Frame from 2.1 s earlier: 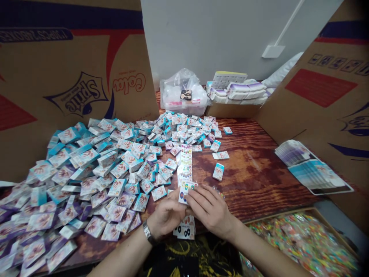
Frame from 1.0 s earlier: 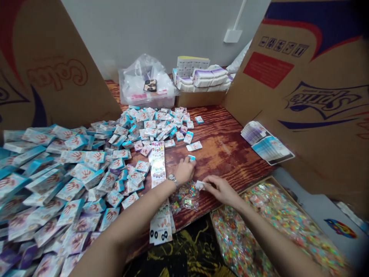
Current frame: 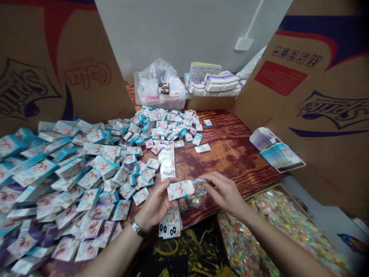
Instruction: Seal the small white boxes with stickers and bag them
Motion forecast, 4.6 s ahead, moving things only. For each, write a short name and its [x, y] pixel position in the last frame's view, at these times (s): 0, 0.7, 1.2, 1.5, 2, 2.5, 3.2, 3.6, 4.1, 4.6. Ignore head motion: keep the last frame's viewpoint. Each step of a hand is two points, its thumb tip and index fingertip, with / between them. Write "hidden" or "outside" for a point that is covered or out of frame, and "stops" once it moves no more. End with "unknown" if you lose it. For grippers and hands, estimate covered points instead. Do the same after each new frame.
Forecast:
colorful nail sticker sheet: [199, 182] [182, 187] hidden hidden hidden hidden hidden hidden hidden hidden
left hand: [172, 180]/[180, 180] [166, 184]/[172, 183] [175, 197]/[177, 186] [173, 204]/[179, 185] [174, 201]/[177, 183] [172, 199]/[176, 181] [177, 199]/[181, 186] [171, 199]/[178, 184] [173, 198]/[174, 177] [172, 194]/[166, 175]
right hand: [204, 184]/[198, 178] [192, 194]/[179, 188] [188, 186]/[185, 181] [183, 188]/[181, 184] [182, 187]/[182, 186] [182, 191]/[178, 189] [184, 192]/[177, 192] [181, 190]/[176, 185] [177, 187]/[176, 186] [179, 199]/[172, 184]

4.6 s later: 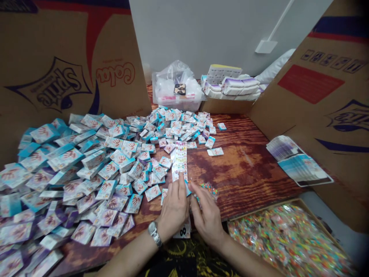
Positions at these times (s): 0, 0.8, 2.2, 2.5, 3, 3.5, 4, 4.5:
small white and blue box: [187, 189] [151, 177] stops
colorful nail sticker sheet: hidden [180, 183] [201, 188] [254, 137] [220, 165] [189, 196] [184, 194] [194, 188]
left hand: [185, 195]/[182, 175] [179, 203]/[183, 190] [173, 187]/[167, 174] [172, 189]/[172, 175] [178, 195]/[179, 187] [183, 191]/[188, 188] [191, 205]/[192, 187] [193, 192]/[198, 189]
right hand: [194, 201]/[189, 185] [182, 186]/[177, 174] [224, 177]/[217, 174] [275, 136]/[274, 131] [231, 174]/[226, 168] [202, 199]/[194, 196] [195, 208]/[185, 203] [197, 190]/[193, 181]

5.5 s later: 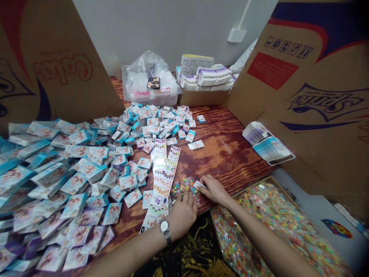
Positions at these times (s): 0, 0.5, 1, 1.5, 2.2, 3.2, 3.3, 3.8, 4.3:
colorful nail sticker sheet: [199, 186] [208, 180] [212, 172] [179, 187] hidden hidden hidden hidden hidden
small white and blue box: [196, 145] [196, 154] [195, 165] [171, 186] [167, 191] [165, 192] [165, 191] [166, 189] [166, 192]
left hand: [193, 210]/[196, 201] [202, 144]/[205, 137] [199, 151]/[194, 159] [172, 171]/[172, 179] [170, 199]/[169, 182] [165, 199]/[165, 178] [165, 199]/[165, 178] [164, 199]/[163, 179] [164, 201]/[167, 183]
right hand: [199, 186]/[201, 186] [207, 180]/[204, 179] [216, 176]/[211, 172] [185, 193]/[182, 189] [176, 182]/[176, 180] [170, 192]/[165, 189] [171, 192]/[165, 190] [173, 201]/[159, 197] [174, 198]/[168, 191]

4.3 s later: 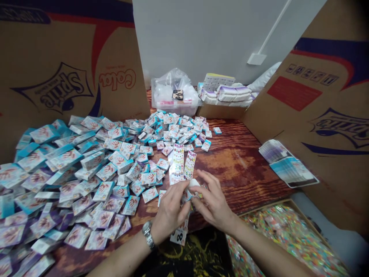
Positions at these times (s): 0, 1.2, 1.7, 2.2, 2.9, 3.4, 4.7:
small white and blue box: [190, 191] [189, 190] [189, 192] [187, 193] [171, 186] [140, 183] [140, 183]
colorful nail sticker sheet: [189, 168] [189, 168] [189, 168] [189, 168] [189, 168] [186, 190] [186, 194]
left hand: [185, 200]/[191, 182] [186, 198]/[189, 178] [187, 200]/[186, 180] [187, 200]/[183, 178] [172, 191]/[171, 171] [180, 192]/[182, 182] [183, 183]/[187, 185]
right hand: [196, 197]/[191, 190] [192, 188]/[188, 187] [192, 189]/[189, 188] [194, 195]/[189, 187] [198, 186]/[194, 177] [191, 185]/[194, 178] [202, 204]/[196, 201]

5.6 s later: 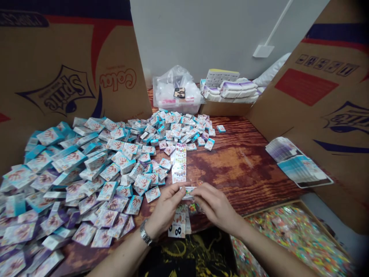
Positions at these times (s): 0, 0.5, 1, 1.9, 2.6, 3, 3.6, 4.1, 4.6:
colorful nail sticker sheet: [189, 192] [199, 182] [230, 172] [212, 198] [195, 190] hidden hidden hidden hidden
small white and blue box: [210, 144] [210, 144] [214, 143] [200, 167] [183, 196] [183, 198] [188, 195] [190, 195] [192, 193]
left hand: [188, 189]/[191, 185] [201, 187]/[200, 177] [219, 150]/[219, 142] [199, 167]/[201, 163] [178, 189]/[183, 188] [180, 189]/[186, 189] [186, 203]/[188, 185] [187, 203]/[191, 187] [186, 198]/[192, 184]
right hand: [196, 198]/[190, 197] [206, 187]/[198, 178] [235, 176]/[230, 172] [214, 199]/[216, 201] [205, 195]/[195, 191] [202, 198]/[190, 189] [197, 191]/[195, 189] [198, 197]/[193, 192] [196, 193]/[194, 189]

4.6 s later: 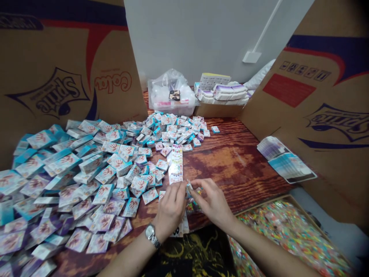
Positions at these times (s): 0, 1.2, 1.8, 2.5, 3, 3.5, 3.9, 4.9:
small white and blue box: [189, 191] [189, 191] [186, 190] [185, 190] [170, 188] [169, 191] [159, 195] [151, 197]
bunch of clear packets with colorful pieces: [194, 204] [194, 204] [194, 204] [194, 204] [194, 201] [191, 200] [211, 194] hidden
left hand: [183, 196]/[188, 182] [185, 198]/[190, 185] [183, 198]/[188, 186] [183, 196]/[183, 177] [174, 192]/[169, 172] [173, 194]/[170, 176] [164, 197]/[162, 180] [167, 214]/[168, 201]
right hand: [192, 190]/[191, 187] [195, 191]/[194, 185] [190, 191]/[188, 183] [190, 192]/[183, 186] [194, 209]/[192, 184] [188, 202]/[186, 194] [206, 193]/[206, 195] [187, 192]/[186, 188]

